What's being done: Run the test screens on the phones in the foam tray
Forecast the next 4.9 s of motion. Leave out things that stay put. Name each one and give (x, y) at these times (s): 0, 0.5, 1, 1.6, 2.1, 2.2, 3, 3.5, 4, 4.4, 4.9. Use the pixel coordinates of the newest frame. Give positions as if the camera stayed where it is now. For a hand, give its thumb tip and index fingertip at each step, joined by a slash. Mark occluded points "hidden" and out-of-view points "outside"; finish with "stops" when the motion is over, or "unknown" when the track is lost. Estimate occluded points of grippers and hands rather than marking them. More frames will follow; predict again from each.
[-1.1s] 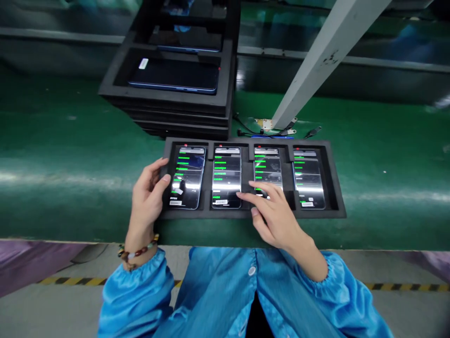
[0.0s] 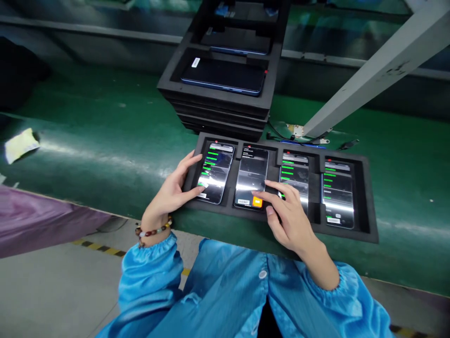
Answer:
left hand: (205, 188)/(200, 156) (200, 172)/(199, 156) (204, 168)/(207, 163) (243, 178)/(250, 171) (283, 183)/(287, 176) (282, 180)/(286, 172) (198, 160)/(198, 151) (198, 162)/(198, 150) (201, 165)/(201, 151) (197, 166)/(199, 151) (203, 182)/(198, 155)
right hand: (269, 207)/(253, 193) (365, 207)/(358, 188) (362, 210)/(349, 193) (367, 222)/(352, 203) (363, 230)/(350, 212) (364, 229)/(349, 212) (358, 220)/(345, 203) (358, 215)/(347, 195) (313, 218)/(299, 198) (268, 203)/(252, 185) (273, 210)/(255, 193)

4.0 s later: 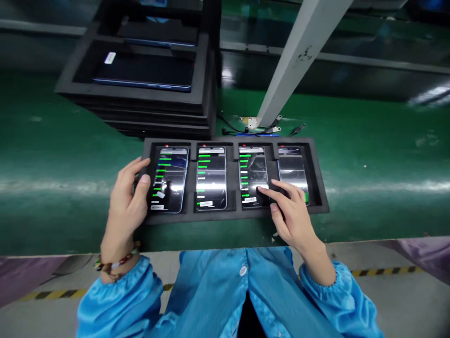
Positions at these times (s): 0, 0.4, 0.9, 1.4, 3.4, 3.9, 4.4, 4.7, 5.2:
black foam tray of four phones: (233, 178) (233, 178) (233, 178) (233, 178) (401, 178) stops
black foam tray of four phones: (158, 21) (158, 21) (158, 21) (158, 21) (165, 104) (240, 212) (239, 199) stops
blue smartphone: hidden hidden hidden hidden outside outside outside (170, 198) (170, 200)
blue smartphone: (146, 71) (146, 71) (146, 71) (146, 71) (146, 71) (146, 71) (146, 71) (300, 191) (299, 192)
left hand: (148, 176)/(149, 161) (146, 178)/(146, 161) (156, 194)/(146, 165) (140, 177)/(144, 170) (161, 229)/(178, 232) (143, 196)/(139, 172) (191, 196)/(182, 175) (188, 192)/(183, 173) (190, 191)/(183, 173)
right hand: (272, 205)/(257, 190) (228, 201)/(208, 186) (233, 207)/(211, 195) (325, 181)/(321, 174) (260, 179)/(257, 169) (321, 185)/(318, 183) (291, 195)/(302, 177) (287, 197)/(301, 179) (289, 194)/(300, 179)

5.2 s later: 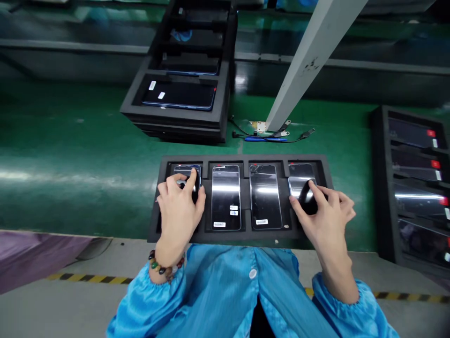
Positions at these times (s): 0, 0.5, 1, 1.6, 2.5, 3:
blue smartphone: (183, 192) (181, 195) (187, 192) (187, 192) (186, 208) (184, 212)
blue smartphone: (304, 194) (307, 195) (307, 195) (305, 193) (315, 207) (315, 207)
left hand: (200, 188)/(195, 172) (201, 190)/(199, 177) (204, 190)/(201, 177) (199, 197)/(190, 177) (198, 200)/(188, 176) (178, 195)/(162, 173)
right hand: (295, 196)/(307, 183) (252, 197)/(254, 178) (253, 196)/(249, 185) (299, 201)/(312, 183) (263, 199)/(266, 180) (264, 206)/(262, 185)

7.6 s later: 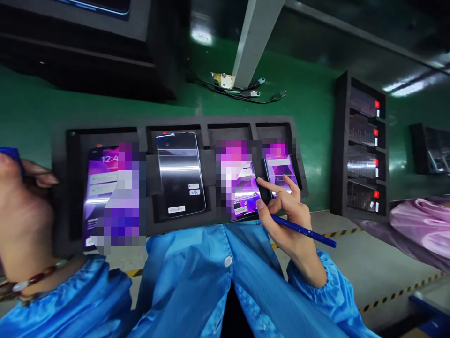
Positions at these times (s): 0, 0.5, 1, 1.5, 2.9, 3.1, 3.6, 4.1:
blue pen: (297, 228) (297, 231) (299, 235) (167, 257) (166, 245) (193, 240) (243, 243) (314, 107)
right hand: (260, 203)/(274, 221) (261, 204)/(274, 222) (251, 206)/(266, 222) (150, 233)/(161, 247) (144, 232)/(164, 241) (161, 238)/(181, 244) (198, 269)/(210, 258) (314, 106)/(301, 100)

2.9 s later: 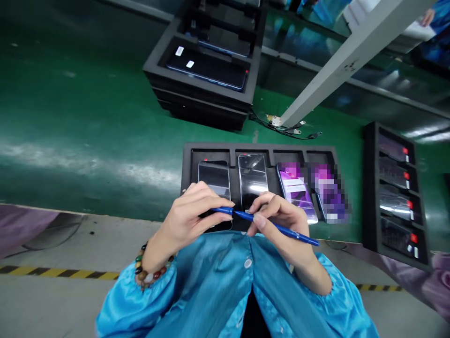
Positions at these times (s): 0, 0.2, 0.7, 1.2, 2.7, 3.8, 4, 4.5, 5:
blue pen: (274, 226) (280, 229) (311, 237) (342, 148) (349, 148) stops
blue smartphone: (214, 186) (214, 186) (214, 186) (214, 186) (209, 185) (206, 193) stops
blue smartphone: (330, 193) (330, 193) (330, 193) (330, 193) (327, 206) (321, 207) stops
left hand: (230, 216)/(234, 206) (239, 222)/(244, 213) (294, 238)/(290, 236) (213, 154)/(207, 148) (227, 179)/(218, 166) (204, 198)/(214, 189) (196, 200)/(203, 201) (203, 182)/(206, 175) (197, 194)/(205, 191)
right hand: (254, 216)/(260, 227) (261, 224)/(269, 232) (297, 246)/(302, 241) (349, 145)/(336, 139) (345, 211)/(341, 194) (330, 200)/(320, 180) (354, 203)/(338, 185) (357, 218)/(336, 208) (341, 231)/(318, 220)

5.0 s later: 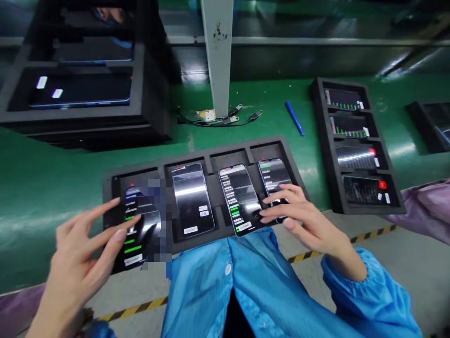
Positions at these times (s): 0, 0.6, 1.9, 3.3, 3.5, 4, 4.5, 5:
left hand: (123, 233)/(138, 223) (124, 227)/(135, 211) (225, 196)/(234, 184) (222, 207)/(238, 200) (222, 208)/(238, 200) (218, 207)/(230, 194) (216, 203)/(231, 189) (214, 203)/(231, 192)
right hand: (278, 219)/(259, 213) (297, 188)/(284, 173) (302, 190)/(285, 180) (306, 197)/(288, 187) (309, 194)/(289, 185) (309, 194)/(288, 180) (313, 193)/(292, 179) (317, 193)/(296, 177)

